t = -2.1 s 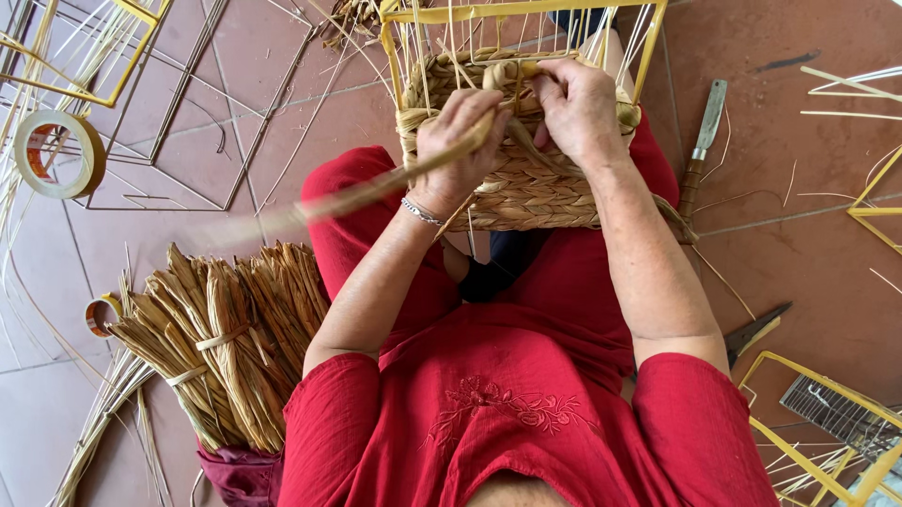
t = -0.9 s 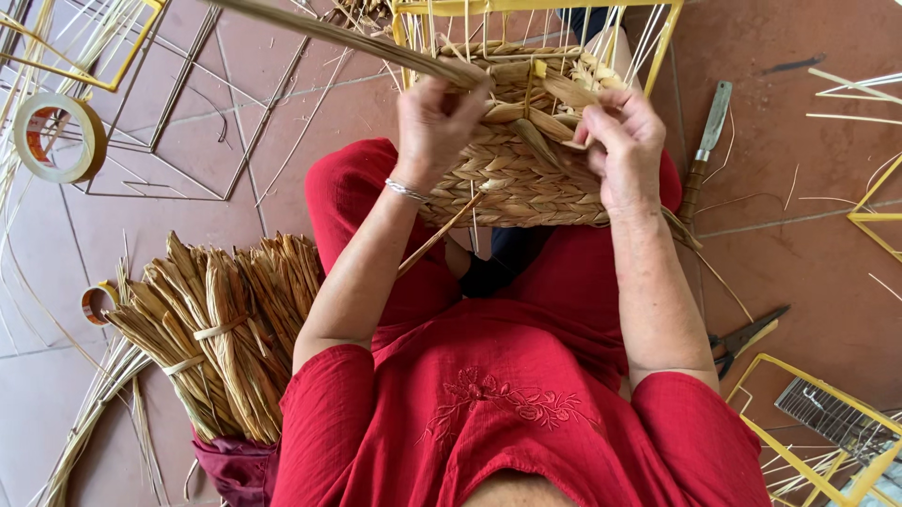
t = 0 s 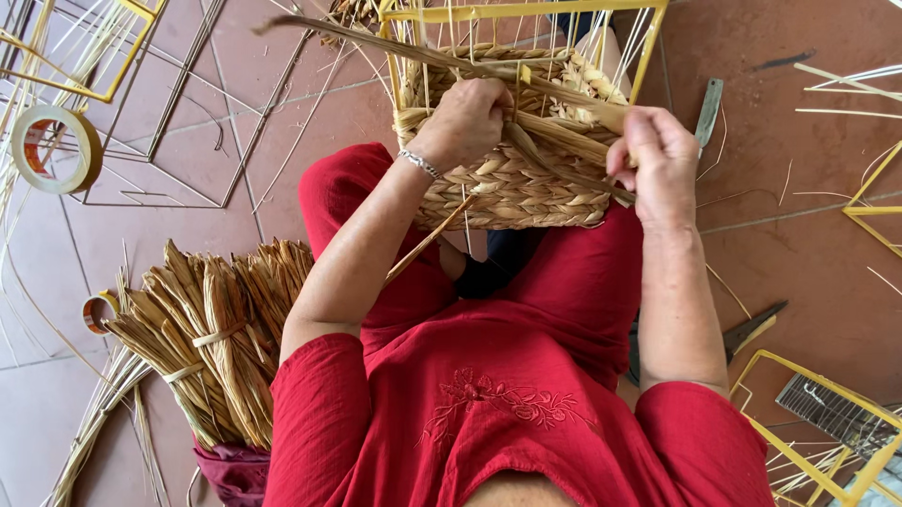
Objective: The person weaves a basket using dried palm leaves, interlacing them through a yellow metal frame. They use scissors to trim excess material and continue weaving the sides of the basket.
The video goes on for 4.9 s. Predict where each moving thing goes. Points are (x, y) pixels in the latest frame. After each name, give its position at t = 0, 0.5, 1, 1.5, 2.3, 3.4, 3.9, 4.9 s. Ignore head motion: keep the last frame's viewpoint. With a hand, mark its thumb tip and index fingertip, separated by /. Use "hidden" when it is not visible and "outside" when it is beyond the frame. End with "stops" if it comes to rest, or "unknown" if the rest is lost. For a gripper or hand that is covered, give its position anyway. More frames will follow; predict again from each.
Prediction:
dried palm leaf weaving strand: (486, 73) (584, 97) (717, 67) (652, 148) (590, 107) (574, 111) (583, 128) (608, 95)
left hand: (493, 106)/(500, 117) (517, 102)/(508, 107) (519, 103)/(502, 91) (536, 102)/(524, 102) (538, 143)/(525, 125) (521, 111)/(523, 105) (536, 101)/(543, 87) (567, 113)/(563, 98)
right hand: (633, 117)/(620, 119) (700, 141)/(674, 147) (746, 173)/(732, 176) (785, 184)/(753, 178) (627, 82)/(635, 86) (555, 105)/(588, 87) (564, 166)/(590, 133) (624, 71)/(633, 80)

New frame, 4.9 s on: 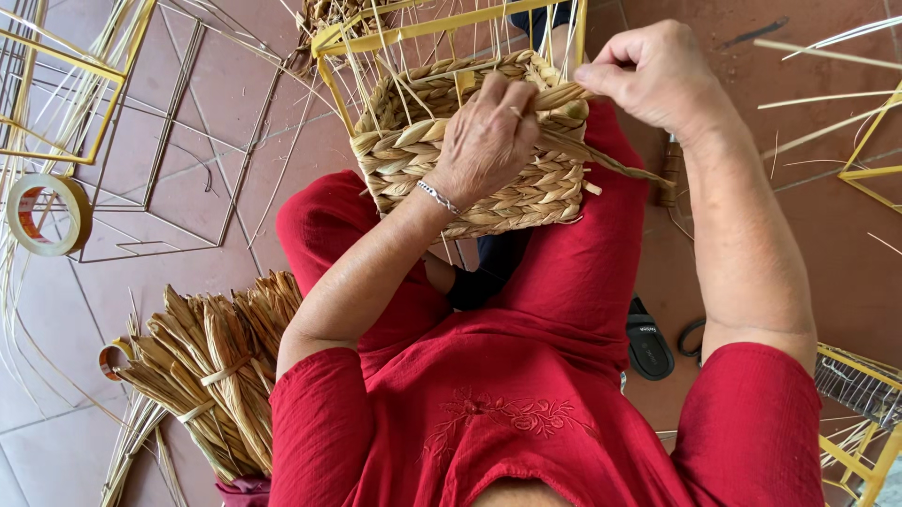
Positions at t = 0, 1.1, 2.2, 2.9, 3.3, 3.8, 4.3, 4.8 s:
dried palm leaf weaving strand: (567, 96) (581, 115) (568, 96) (579, 87) (553, 93) (570, 139) (643, 45) (640, 3)
left hand: (531, 118)/(524, 104) (533, 94)/(535, 82) (550, 120)/(542, 116) (534, 103)/(540, 81) (530, 112)/(526, 107) (542, 91)/(538, 56) (566, 100)/(558, 87) (544, 96)/(541, 86)
right hand: (578, 70)/(589, 78) (571, 157)/(584, 133) (576, 71)/(589, 70) (607, 58)/(614, 66) (542, 95)/(579, 84) (584, 152)/(614, 127) (636, 59)/(660, 54) (562, 93)/(570, 94)

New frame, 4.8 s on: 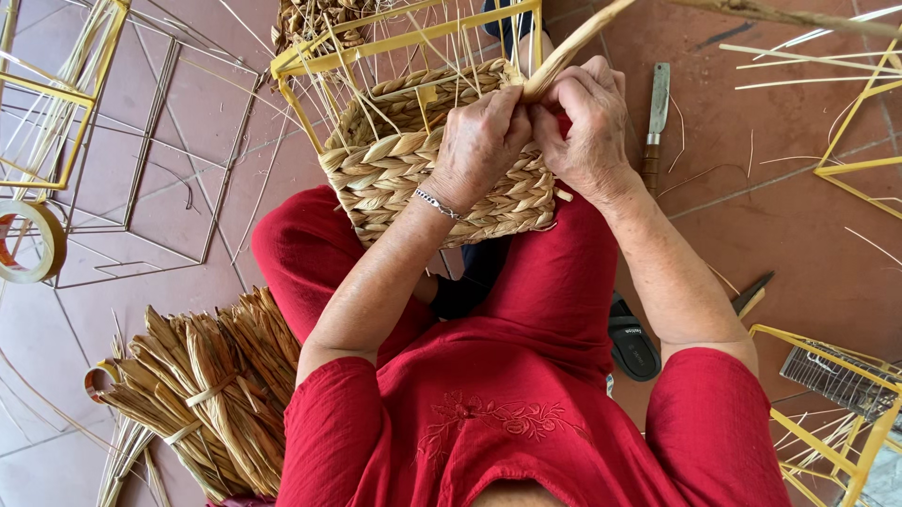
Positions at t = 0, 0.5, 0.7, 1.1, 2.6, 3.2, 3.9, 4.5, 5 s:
woven basket with yellow metal frame: (428, 130) (428, 129) (430, 129) (428, 127) (434, 135) (431, 132) (431, 127) (435, 132) (437, 165)
dried palm leaf weaving strand: (606, 17) (653, 3) (629, 7) (527, 28) (644, 127) (420, 259) (511, 290) (528, 289) (528, 264)
left hand: (519, 109)/(516, 99) (515, 98)/(515, 73) (524, 99)/(509, 71) (528, 94)/(523, 78) (510, 155)/(514, 117) (496, 150)/(507, 127) (508, 139)/(526, 104) (510, 134)/(507, 89) (282, 176)/(314, 170)
right hand: (536, 106)/(544, 106) (549, 84)/(556, 75) (558, 57)/(564, 32) (555, 45)/(543, 31) (713, 100)/(628, 127) (564, 114)/(563, 113) (547, 72)/(536, 55) (545, 80)/(549, 68) (530, 90)/(549, 82)

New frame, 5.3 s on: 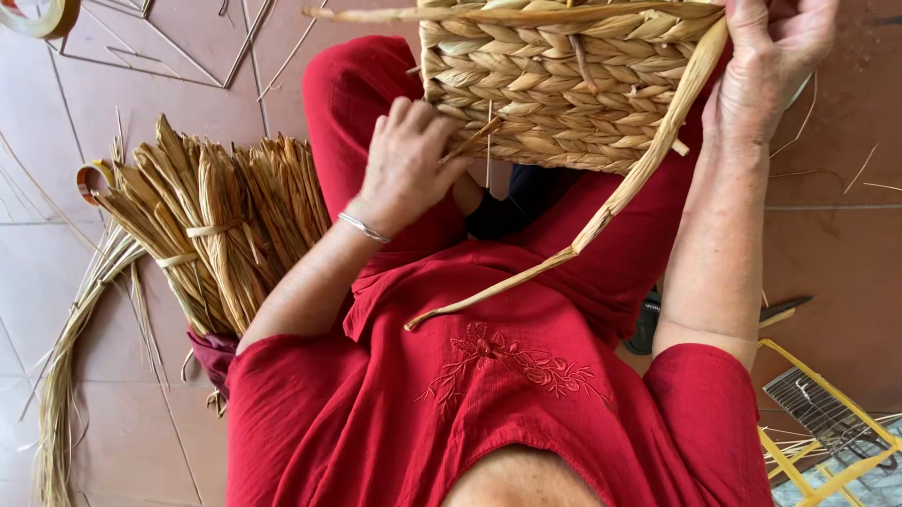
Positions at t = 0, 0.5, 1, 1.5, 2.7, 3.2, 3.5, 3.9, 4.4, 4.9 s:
woven basket with yellow metal frame: (564, 54) (564, 19) (575, 15) (573, 18) (564, 16) (570, 15) (578, 10) (571, 13) (573, 11) (567, 21)
dried palm leaf weaving strand: (606, 211) (597, 213) (599, 216) outside (437, 53) (469, 21) (449, 16) outside outside (579, 28)
left hand: (462, 148)/(451, 126) (654, 35)/(671, 8) (638, 103)/(704, 79) outside (555, 26)/(554, 16) (603, 61)/(617, 29) (577, 31)/(604, 2) (622, 27)/(651, 6) (618, 6)/(635, 13) (536, 26)/outside
right hand: outside outside outside (722, 10)/outside outside (684, 6)/outside (658, 28)/outside (677, 0)/outside outside outside

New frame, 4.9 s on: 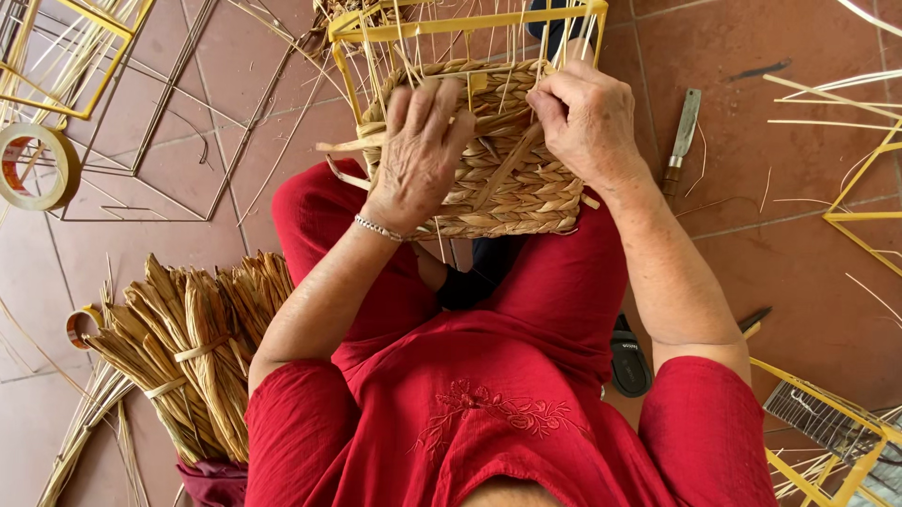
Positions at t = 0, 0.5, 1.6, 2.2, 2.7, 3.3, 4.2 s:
dried palm leaf weaving strand: (479, 127) (449, 131) (405, 57) (446, 122) (388, 151) (384, 101) (420, 140)
left hand: (448, 130)/(464, 108) (435, 183)/(406, 187) (480, 118)/(498, 123) (437, 133)/(432, 128) (465, 178)/(456, 157) (450, 130)/(462, 109) (487, 100)/(472, 90)
right hand: (530, 96)/(540, 97) (524, 93)/(511, 91) (527, 90)/(526, 84) (499, 92)/(510, 100) (486, 88)/(485, 91) (486, 107)/(493, 99) (490, 122)/(492, 109)

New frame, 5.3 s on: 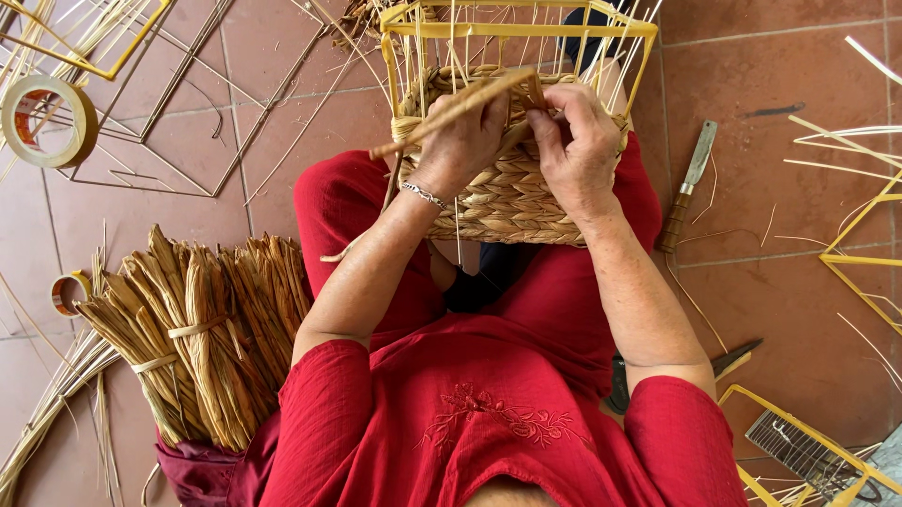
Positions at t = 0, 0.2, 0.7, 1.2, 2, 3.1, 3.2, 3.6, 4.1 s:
dried palm leaf weaving strand: (458, 110) (483, 30) (466, 69) (495, 40) (591, 87) (551, 83) (551, 83) (551, 83) hidden
left hand: (520, 108)/(503, 97) (512, 110)/(497, 101) (483, 125)/(499, 96) (506, 108)/(518, 95) (490, 111)/(485, 109) (435, 139)/(434, 132) (440, 133)/(447, 141) (441, 135)/(437, 123) (356, 145)/(361, 144)
right hand: (530, 107)/(543, 97) (532, 99)/(544, 92) (501, 126)/(526, 108) (506, 117)/(521, 124) (559, 79)/(563, 84) (603, 120)/(608, 121) (603, 117)/(608, 123) (595, 112)/(624, 106) (509, 143)/(486, 126)

